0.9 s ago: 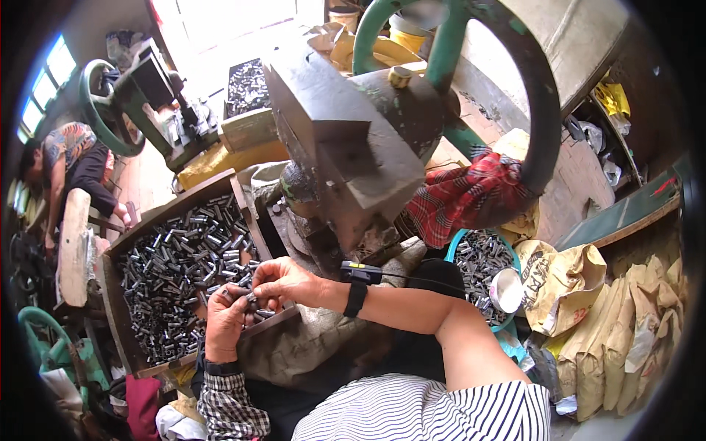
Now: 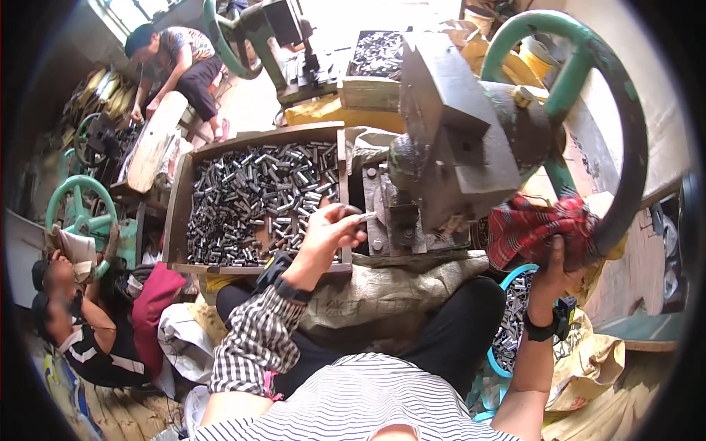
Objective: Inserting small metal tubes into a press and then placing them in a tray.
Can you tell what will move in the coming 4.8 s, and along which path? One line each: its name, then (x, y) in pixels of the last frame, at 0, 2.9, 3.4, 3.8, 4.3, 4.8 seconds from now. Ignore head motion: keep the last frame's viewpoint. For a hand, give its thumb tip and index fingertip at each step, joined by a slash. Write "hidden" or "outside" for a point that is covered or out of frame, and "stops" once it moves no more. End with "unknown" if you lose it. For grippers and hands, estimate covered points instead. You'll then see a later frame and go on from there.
green press handwheel with red plaid cloth: (563, 132) hidden (588, 217) (559, 242) stops
small metal tube: (365, 216) (386, 202) (381, 203) (301, 235) hidden hidden
left hand: (357, 215)/(359, 213) (381, 201)/(386, 197) (378, 199)/(377, 199) (309, 239)/(307, 230) (303, 248)/(300, 243) (303, 245)/(294, 238)

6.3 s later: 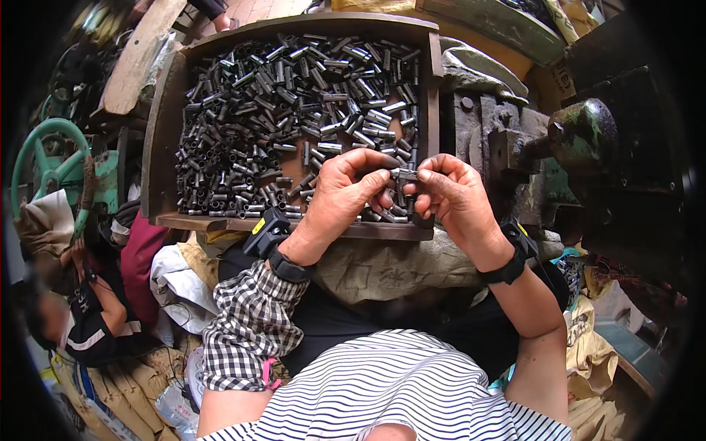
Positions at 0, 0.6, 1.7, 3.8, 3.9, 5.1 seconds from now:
small metal tube: (406, 175) (412, 189) (399, 230) hidden hidden hidden
small metal tube: hidden hidden hidden (402, 194) (404, 192) (421, 189)
left hand: (386, 172)/(394, 164) (394, 189)/(400, 181) (404, 245)/(415, 211) (334, 167)/(323, 156) (336, 167)/(326, 156) (403, 188)/(404, 179)
right hand: (428, 169)/(425, 170) (431, 185)/(430, 180) (414, 221)/(419, 215) (422, 194)/(416, 185) (424, 193)/(417, 184) (430, 176)/(426, 166)

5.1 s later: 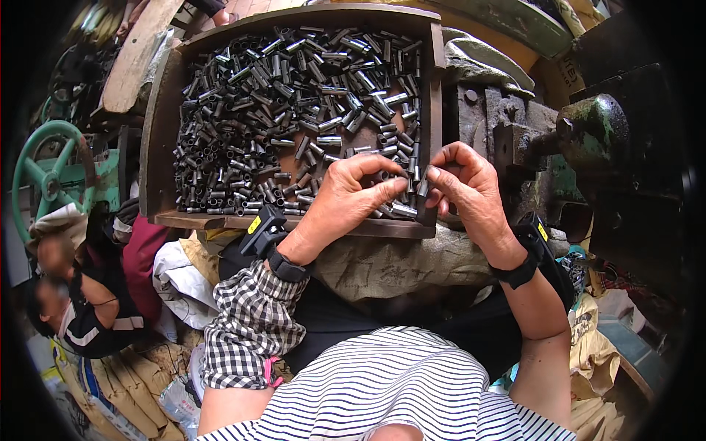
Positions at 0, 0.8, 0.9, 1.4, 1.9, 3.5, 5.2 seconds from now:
small metal tube: (424, 185) (414, 172) (411, 173) (413, 174) (406, 207) (482, 131) (497, 146)
short dark metal sleeve: (397, 176) (378, 161) (374, 162) (377, 165) (387, 197) hidden hidden
left hand: (404, 185)/(405, 175) (392, 172)/(401, 164) (392, 172)/(400, 165) (395, 173)/(400, 163) (401, 211)/(401, 197) (475, 130)/(471, 126) (492, 146)/(493, 138)
right hand: (432, 172)/(428, 162) (434, 166)/(429, 166) (436, 166)/(430, 169) (437, 165)/(430, 181) (422, 196)/(423, 210) unknown

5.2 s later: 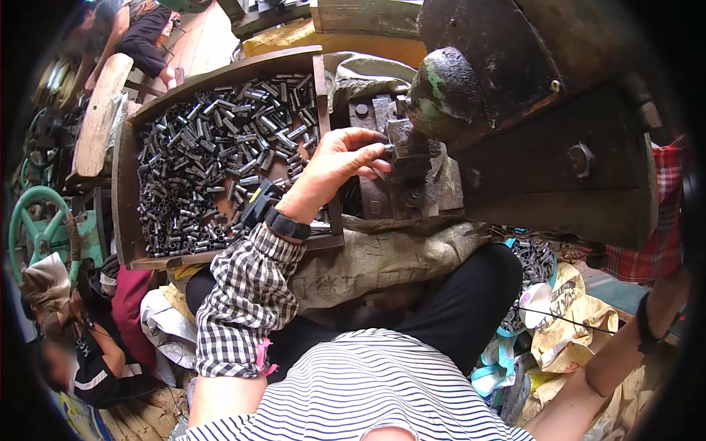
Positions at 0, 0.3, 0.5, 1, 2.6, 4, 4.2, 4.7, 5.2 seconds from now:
green press handwheel with red plaid cloth: hidden (656, 229) (641, 230) (598, 261) hidden hidden hidden hidden hidden
small metal tube: hidden hidden hidden hidden (314, 197) (334, 174) (324, 184) (318, 202) (307, 198)
left hand: (381, 149)/(385, 141) (386, 149)/(385, 145) (372, 151)/(370, 147) (294, 222)/(295, 203) (305, 202)/(310, 201) (319, 223)/(320, 213) (299, 197)/(302, 192) (287, 189)/(295, 183) (291, 195)/(300, 189)

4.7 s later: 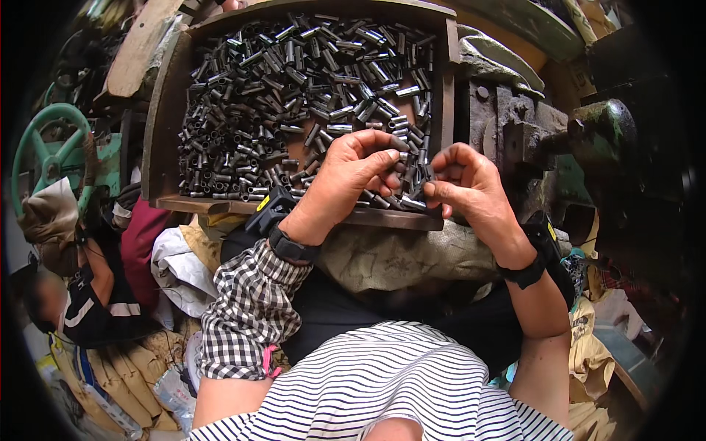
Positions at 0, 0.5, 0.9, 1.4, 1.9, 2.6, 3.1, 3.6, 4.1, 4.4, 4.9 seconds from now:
small metal tube: (426, 176) (418, 169) (419, 171) (427, 193) (405, 221) hidden hidden hidden hidden hidden hidden
small metal tube: hidden hidden hidden hidden hidden hidden (380, 112) (429, 168) (428, 169) (416, 166) (421, 167)
left hand: (396, 151)/(402, 147) (403, 161)/(411, 156) (405, 165)/(411, 159) (420, 200)/(413, 189) (414, 248)/(427, 210) (365, 165)/(366, 149) (378, 168)/(378, 162) (395, 175)/(385, 166) (399, 157)/(397, 158) (397, 150)/(407, 150) (404, 156)/(410, 153)
right hand: (429, 182)/(430, 166) (435, 167)/(428, 168) (437, 168)/(434, 167) (439, 189)/(442, 180) (420, 217)/(422, 197) (400, 105)/(402, 104) (399, 118)/(402, 106) (431, 173)/(443, 168) (441, 171)/(440, 173) (436, 169)/(434, 172) (443, 168)/(437, 170)

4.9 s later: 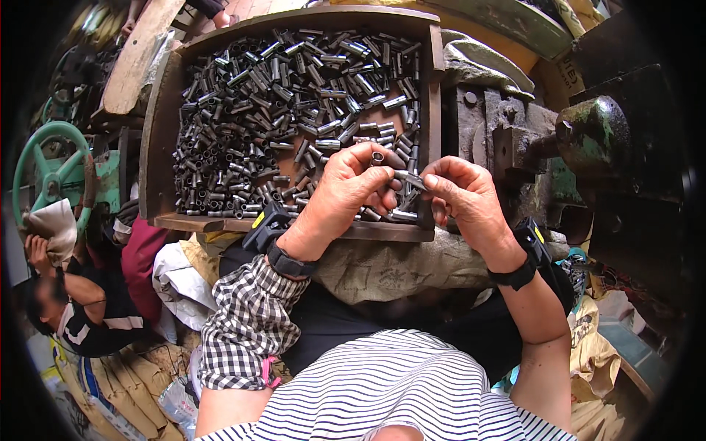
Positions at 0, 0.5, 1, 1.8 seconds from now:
small metal tube: (409, 179) (422, 189) (413, 191) (387, 201)
short dark metal sleeve: (377, 159) (382, 177) (395, 181) hidden
left hand: (391, 168)/(398, 164) (407, 185)/(407, 178) (415, 190)/(408, 183) (374, 200)/(372, 195)
right hand: (431, 178)/(426, 180) (439, 179)/(436, 181) (428, 187)/(427, 187) (652, 319)/(671, 312)

